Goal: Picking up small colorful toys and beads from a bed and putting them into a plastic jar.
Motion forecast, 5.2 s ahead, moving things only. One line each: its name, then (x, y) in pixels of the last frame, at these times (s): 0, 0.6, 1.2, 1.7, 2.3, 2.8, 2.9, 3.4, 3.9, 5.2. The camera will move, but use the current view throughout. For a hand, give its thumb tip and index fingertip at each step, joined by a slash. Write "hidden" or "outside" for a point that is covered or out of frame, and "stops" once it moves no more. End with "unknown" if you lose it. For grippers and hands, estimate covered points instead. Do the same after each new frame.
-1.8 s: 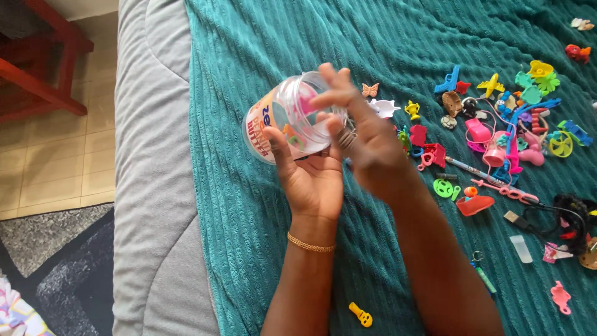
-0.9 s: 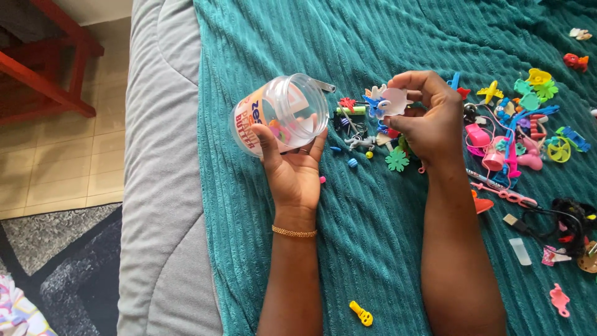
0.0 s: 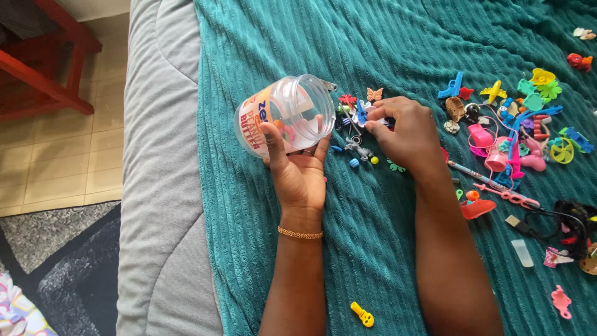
clear plastic peanut butter jar: (284, 117) (283, 116) (285, 115) (302, 118) (288, 114) (286, 116) (286, 116) (305, 117) (307, 115) (280, 117)
white shell-shaped toy with blue star: (368, 114) (365, 119) (368, 107) (327, 114) hidden hidden hidden hidden hidden hidden
lime green cylinder: (345, 109) (345, 109) hidden hidden (355, 111) (369, 101) (373, 98) (335, 104) (306, 131) (283, 131)
left hand: (262, 131)/(275, 107) (264, 130)/(278, 109) (267, 128)/(277, 107) (286, 129)/(304, 102) (256, 138)/(282, 105) (255, 138)/(278, 105) (255, 137)/(280, 106) (282, 133)/(304, 106) (282, 130)/(304, 108) (247, 145)/(272, 110)
right hand: (370, 124)/(372, 115) (396, 104)/(409, 84) (369, 111)/(373, 88) (344, 115)/(347, 92) (345, 137)/(336, 106) (375, 109)/(374, 92) (383, 103)/(382, 86) (353, 111)/(364, 98) (358, 107)/(361, 86) (347, 125)/(344, 111)

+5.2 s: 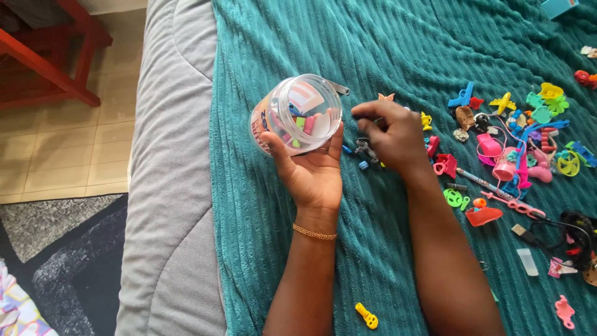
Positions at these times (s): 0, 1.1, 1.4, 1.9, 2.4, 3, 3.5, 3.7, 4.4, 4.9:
clear plastic peanut butter jar: (296, 116) (312, 114) (298, 113) (284, 109) (288, 112) (290, 113) (290, 114) (292, 114) (316, 115) (335, 126)
lime green cylinder: (298, 129) (300, 124) (301, 122) (289, 119) (292, 120) (294, 120) (294, 122) (295, 122) hidden hidden
gray animal figure: (365, 148) (365, 148) (365, 148) (409, 93) hidden hidden hidden hidden hidden hidden
metal screw: hidden hidden hidden (363, 133) (363, 135) (364, 136) (374, 118) (397, 98) (436, 81) hidden
left hand: (264, 141)/(287, 109) (285, 131)/(307, 107) (266, 134)/(289, 104) (249, 133)/(276, 101) (257, 135)/(281, 103) (260, 135)/(281, 105) (261, 135)/(282, 104) (263, 134)/(284, 104) (286, 133)/(315, 104) (305, 139)/(335, 118)
right hand: (359, 127)/(356, 114) (380, 95)/(372, 86) (381, 115)/(379, 103) (402, 99)/(405, 79) (345, 144)/(347, 132) (359, 146)/(360, 123) (379, 119)/(378, 110) (409, 91)/(402, 89) (409, 64)/(404, 73) (385, 73)/(360, 77)

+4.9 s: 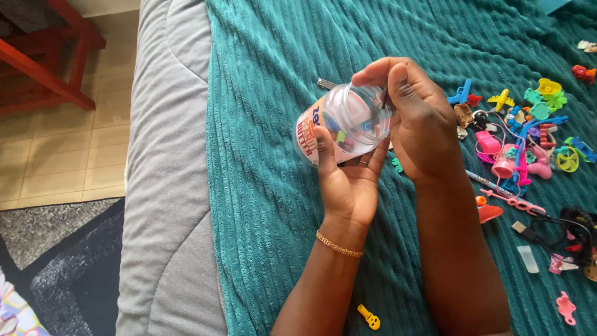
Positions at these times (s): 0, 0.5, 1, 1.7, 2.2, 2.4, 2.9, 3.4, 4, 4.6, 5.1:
clear plastic peanut butter jar: (342, 122) (341, 111) (348, 104) (351, 112) (341, 108) (347, 107) (381, 121) (345, 104) (340, 108) (351, 107) (382, 113)
red toy with green disc: (450, 162) (450, 162) (450, 162) (450, 162) (450, 162) (450, 162) (440, 155) (432, 149) (426, 144) (442, 119) (468, 106)
small red and green toy: (431, 142) (431, 142) (431, 142) (430, 144) (430, 145) (449, 121) hidden hidden hidden hidden hidden
left hand: (315, 134)/(342, 114) (307, 125)/(336, 101) (314, 125)/(338, 99) (326, 136)/(341, 106) (314, 133)/(331, 107) (312, 129)/(336, 107) (351, 133)/(378, 120) (313, 131)/(331, 105) (312, 132)/(326, 109) (322, 130)/(338, 110) (348, 132)/(367, 111)
right hand: (396, 67)/(370, 72) (405, 160)/(405, 126) (445, 111)/(444, 101) (442, 115)/(442, 101) (425, 153)/(426, 141) (460, 112)/(449, 109) (430, 114)/(426, 99) (428, 167)/(427, 143) (416, 158)/(414, 139) (427, 125)/(426, 117) (512, 77)/(474, 80)

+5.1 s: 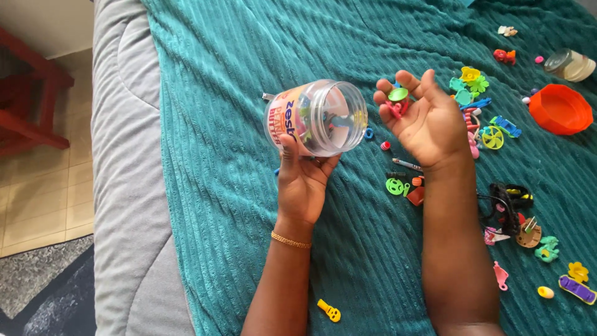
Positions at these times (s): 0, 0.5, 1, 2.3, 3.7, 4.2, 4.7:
clear plastic peanut butter jar: (314, 119) (312, 117) (316, 117) (271, 118) (274, 117) (300, 119) (231, 123)
red toy with green disc: (397, 102) (399, 93) (340, 127) (296, 120) (298, 121) (276, 120) (255, 119)
left hand: (281, 141)/(304, 118) (281, 139)/(307, 118) (288, 140)/(311, 118) (248, 151)/(264, 121) (247, 148)/(266, 120) (280, 143)/(295, 121) (212, 162)/(238, 127)
right hand: (430, 71)/(400, 76) (468, 60)/(402, 61) (458, 84)/(369, 53) (330, 133)/(324, 112) (332, 120)/(334, 114) (322, 117)/(320, 105) (324, 128)/(317, 113)

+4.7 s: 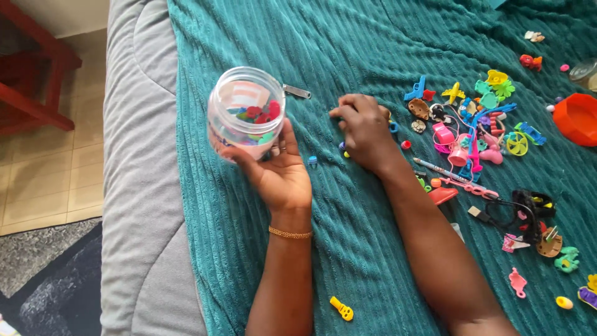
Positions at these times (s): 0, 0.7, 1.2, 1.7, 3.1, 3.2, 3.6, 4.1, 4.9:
clear plastic peanut butter jar: (246, 114) (302, 109) (310, 109) (320, 111) (330, 116) (329, 112) (332, 114) stops
red toy with green disc: (271, 111) (328, 116) (335, 118) (344, 120) (351, 123) (352, 121) (354, 122) (354, 123) hidden
beige tile: (352, 127) (352, 127) (355, 129) (410, 97) hidden hidden hidden hidden hidden
blue toy gun: (416, 90) (416, 90) (416, 90) (416, 90) (416, 90) (416, 90) (416, 90) (397, 103) (362, 90)
brown plastic toy: (419, 108) (419, 108) (419, 108) (419, 108) (419, 108) (419, 108) (419, 108) (409, 118) (391, 137)
left hand: (226, 153)/(252, 118) (273, 142)/(293, 112) (280, 140)/(301, 112) (290, 141)/(308, 112) (298, 137)/(322, 118) (298, 137)/(322, 116) (301, 138)/(324, 115) stops
right hand: (338, 124)/(332, 108) (409, 99)/(410, 87) (351, 137)/(356, 119) (398, 103)/(400, 92) (383, 108)/(384, 101) (410, 101)/(403, 96) (443, 99)/(427, 81) (389, 125)/(388, 99) (386, 103)/(367, 96)

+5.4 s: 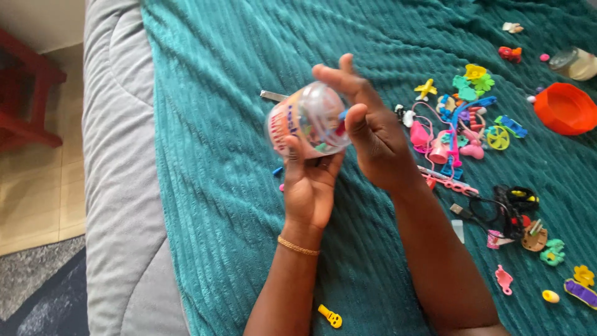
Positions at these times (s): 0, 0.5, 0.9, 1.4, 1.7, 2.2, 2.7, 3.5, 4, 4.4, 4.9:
clear plastic peanut butter jar: (309, 120) (306, 119) (307, 118) (308, 116) (309, 117) (307, 118) (309, 117) (307, 117) (307, 119) (311, 119) (328, 121)
blue toy gun: (342, 116) (330, 121) (328, 122) (331, 118) (328, 121) (325, 122) (327, 122) (330, 122) (329, 123) (341, 122) (369, 122)
brown plastic toy: (341, 125) (314, 114) (316, 114) (319, 112) (320, 112) (317, 113) (319, 114) (318, 114) (318, 115) hidden hidden
black and white toy: hidden (394, 112) (397, 88) hidden hidden hidden hidden hidden hidden hidden hidden
pink toy with string: (419, 135) (419, 135) (419, 135) (419, 135) (419, 135) (419, 135) (399, 97) (400, 120) (437, 114) (452, 127) (445, 112)
long blue plastic piece: (472, 104) (472, 104) (472, 104) (472, 104) (472, 104) (472, 104) (472, 104) (472, 104) (453, 106) (439, 108) (421, 110)
left hand: (289, 143)/(306, 120) (275, 145)/(299, 120) (275, 145)/(301, 122) (278, 143)/(303, 120) (279, 144)/(303, 121) (276, 144)/(301, 121) (277, 144)/(302, 121) (276, 144)/(301, 122) (276, 145)/(302, 122) (281, 145)/(301, 121) (300, 146)/(307, 118)
right hand: (352, 114)/(324, 74) (390, 123)/(386, 108) (408, 81)/(403, 72) (379, 98)/(369, 74) (376, 108)/(364, 92) (391, 105)/(383, 89) (397, 98)/(396, 81) (390, 129)/(391, 112) (424, 114)/(418, 109) (426, 145)/(442, 120) (445, 74)/(441, 73)

